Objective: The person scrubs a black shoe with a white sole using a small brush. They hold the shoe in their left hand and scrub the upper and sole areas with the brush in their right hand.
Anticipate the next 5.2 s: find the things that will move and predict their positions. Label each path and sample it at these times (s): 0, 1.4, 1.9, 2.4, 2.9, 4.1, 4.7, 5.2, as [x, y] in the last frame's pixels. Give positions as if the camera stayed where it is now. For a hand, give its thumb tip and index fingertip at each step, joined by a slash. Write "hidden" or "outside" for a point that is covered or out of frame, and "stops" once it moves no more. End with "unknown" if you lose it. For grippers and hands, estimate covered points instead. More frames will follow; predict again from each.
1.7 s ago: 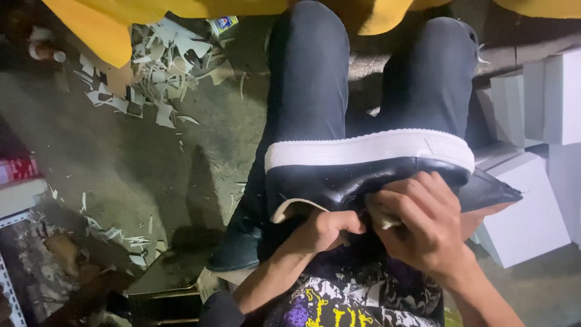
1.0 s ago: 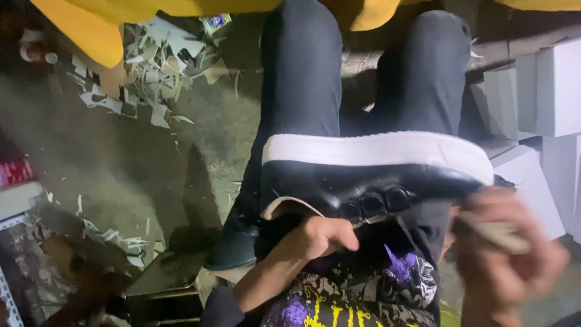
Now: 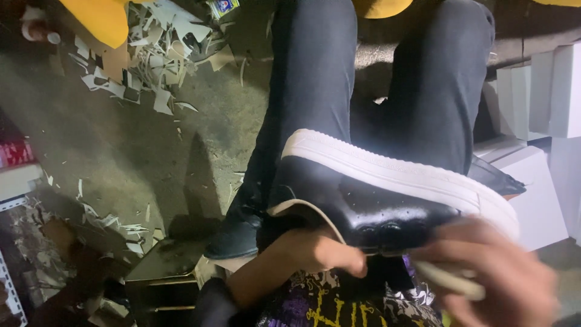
black shoe with white sole: [386, 202] [361, 195] [366, 194] [366, 197] [363, 203] [355, 169] [360, 188] [405, 177]
small beige scrubbing brush: [448, 280] [369, 175] hidden hidden hidden [350, 202] [362, 164] [487, 290]
left hand: [364, 271]/[357, 262] [342, 229]/[342, 238] [351, 227]/[346, 237] [346, 225]/[349, 236] [353, 232]/[340, 237] [352, 224]/[350, 181] [366, 194]/[375, 173] [402, 207]/[436, 227]
right hand: [439, 274]/[423, 256] [378, 195]/[361, 196] [375, 179]/[365, 184] [352, 141]/[343, 141] [368, 161]/[342, 168] [359, 185]/[354, 197] [366, 157]/[363, 152] [480, 270]/[481, 244]

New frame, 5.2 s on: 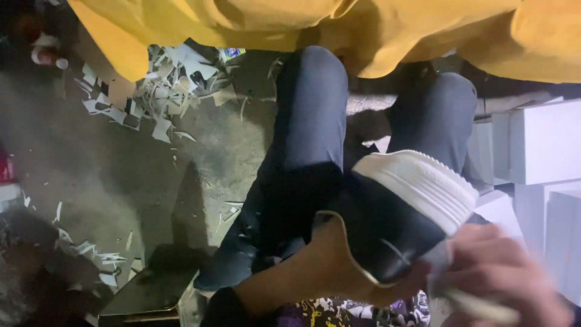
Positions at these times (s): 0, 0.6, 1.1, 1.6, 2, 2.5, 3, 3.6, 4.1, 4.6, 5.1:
black shoe with white sole: [399, 211] [394, 218] [393, 194] [397, 194] [391, 193] [392, 196] [395, 185] [388, 188] [392, 186] [396, 185] [390, 181]
small beige scrubbing brush: [474, 305] [522, 240] [450, 245] [457, 213] [456, 208] [431, 237] [472, 200] [427, 216] [431, 216] [432, 218] [426, 218]
left hand: [397, 237]/[427, 255] [414, 246]/[443, 262] [432, 238]/[439, 230] [428, 242]/[436, 239] [423, 241]/[426, 241] [430, 237]/[439, 221] [428, 235]/[427, 238] [410, 228]/[415, 201] [414, 224]/[417, 219] [420, 221]/[429, 214] [396, 214]/[411, 205]
right hand: [467, 288]/[466, 267] [508, 236]/[510, 221] [439, 238]/[439, 225] [444, 216]/[441, 218] [440, 216]/[433, 219] [450, 223]/[439, 227] [444, 198]/[453, 198] [420, 213]/[421, 203] [422, 211]/[425, 203] [427, 205]/[427, 201] [423, 203]/[422, 201]

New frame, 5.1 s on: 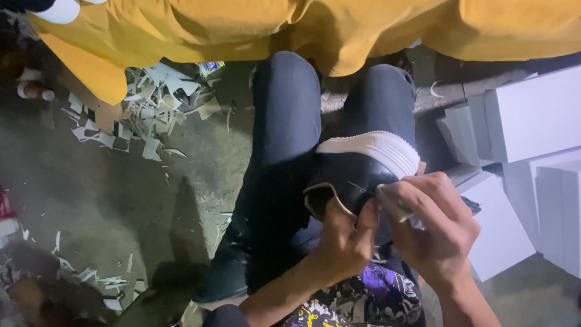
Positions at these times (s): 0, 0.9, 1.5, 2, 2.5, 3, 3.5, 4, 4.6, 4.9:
small beige scrubbing brush: [394, 203] [403, 191] [400, 196] [401, 192] [411, 183] [401, 191] [480, 181] [441, 189] [413, 208] [382, 203]
left hand: [371, 203]/[384, 193] [394, 212]/[399, 203] [380, 218]/[387, 212] [380, 216]/[388, 215] [386, 213]/[397, 220] [389, 214]/[402, 210] [369, 222]/[369, 207] [371, 230]/[367, 189] [373, 228]/[369, 189] [377, 217]/[385, 199]
right hand: [390, 189]/[388, 188] [399, 184]/[399, 177] [386, 196]/[388, 189] [391, 191]/[391, 185] [397, 187]/[396, 185] [394, 184]/[391, 177] [469, 193]/[465, 165] [439, 199]/[428, 180] [405, 207]/[397, 193] [375, 198]/[378, 185]

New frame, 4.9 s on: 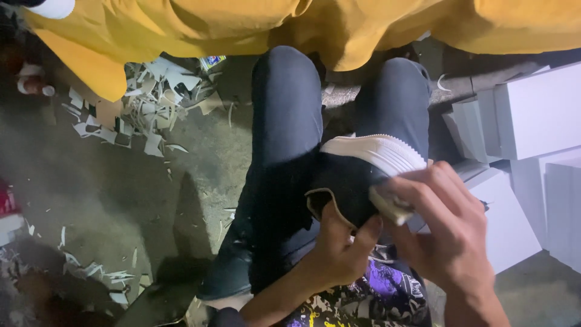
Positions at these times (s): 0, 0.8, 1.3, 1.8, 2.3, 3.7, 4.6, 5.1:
black shoe with white sole: [361, 180] [368, 171] [368, 175] [373, 181] [375, 179] [360, 172] [345, 193] [400, 311]
small beige scrubbing brush: [390, 205] [402, 207] [402, 209] [409, 204] [408, 199] [416, 205] [419, 179] [448, 184]
left hand: [386, 221]/[394, 202] [394, 220]/[397, 204] [390, 221]/[400, 205] [396, 222]/[400, 198] [404, 227]/[411, 216] [365, 215]/[361, 179] [338, 232]/[336, 198] outside/[399, 286]
right hand: [383, 200]/[386, 187] [395, 196]/[395, 189] [392, 199]/[390, 194] [396, 199]/[397, 190] [400, 196]/[404, 186] [405, 202]/[405, 196] [413, 177]/[411, 174] [444, 180]/[443, 171]

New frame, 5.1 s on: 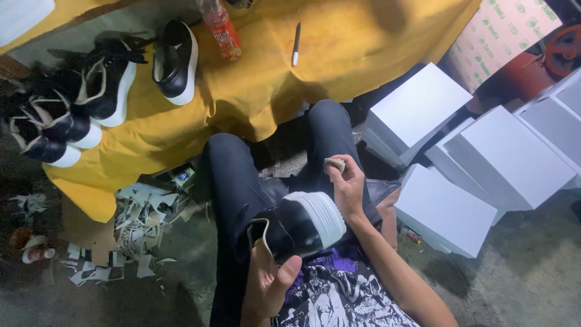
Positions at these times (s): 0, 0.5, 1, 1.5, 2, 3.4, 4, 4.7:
black shoe with white sole: [295, 225] [291, 244] [288, 233] [281, 223] [274, 205] [243, 204] [245, 214] [262, 218]
left hand: [298, 256]/[297, 217] [333, 283]/[318, 237] [330, 270]/[301, 224] [315, 256]/[287, 215] [307, 234]/[262, 206] [274, 236]/[214, 214] [284, 247]/[217, 226] [304, 259]/[262, 222]
right hand: [329, 163]/[327, 159] [327, 164]/[328, 157] [328, 175]/[330, 166] [323, 167]/[325, 162] [332, 165]/[333, 164] [325, 162]/[325, 162] stops

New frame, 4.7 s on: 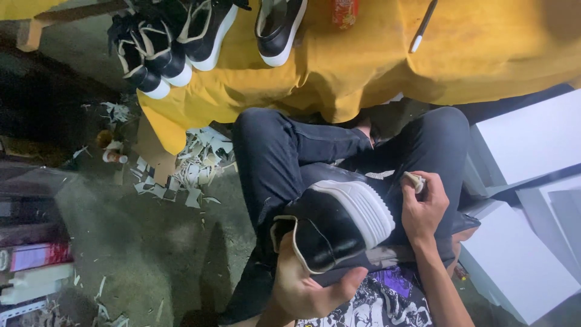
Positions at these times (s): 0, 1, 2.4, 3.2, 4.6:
black shoe with white sole: [334, 224] [354, 222] [350, 153] [351, 170] [349, 171]
small beige scrubbing brush: [414, 182] [452, 190] [429, 195] [375, 187] [366, 183]
left hand: [366, 283]/[333, 229] [383, 260]/[375, 222] [369, 178]/[363, 181] [381, 200]/[362, 215] [373, 197]/[355, 212]
right hand: [408, 178]/[409, 177] [448, 189]/[449, 179] [421, 199]/[418, 187] [365, 188]/[369, 188] [360, 185]/[364, 189]

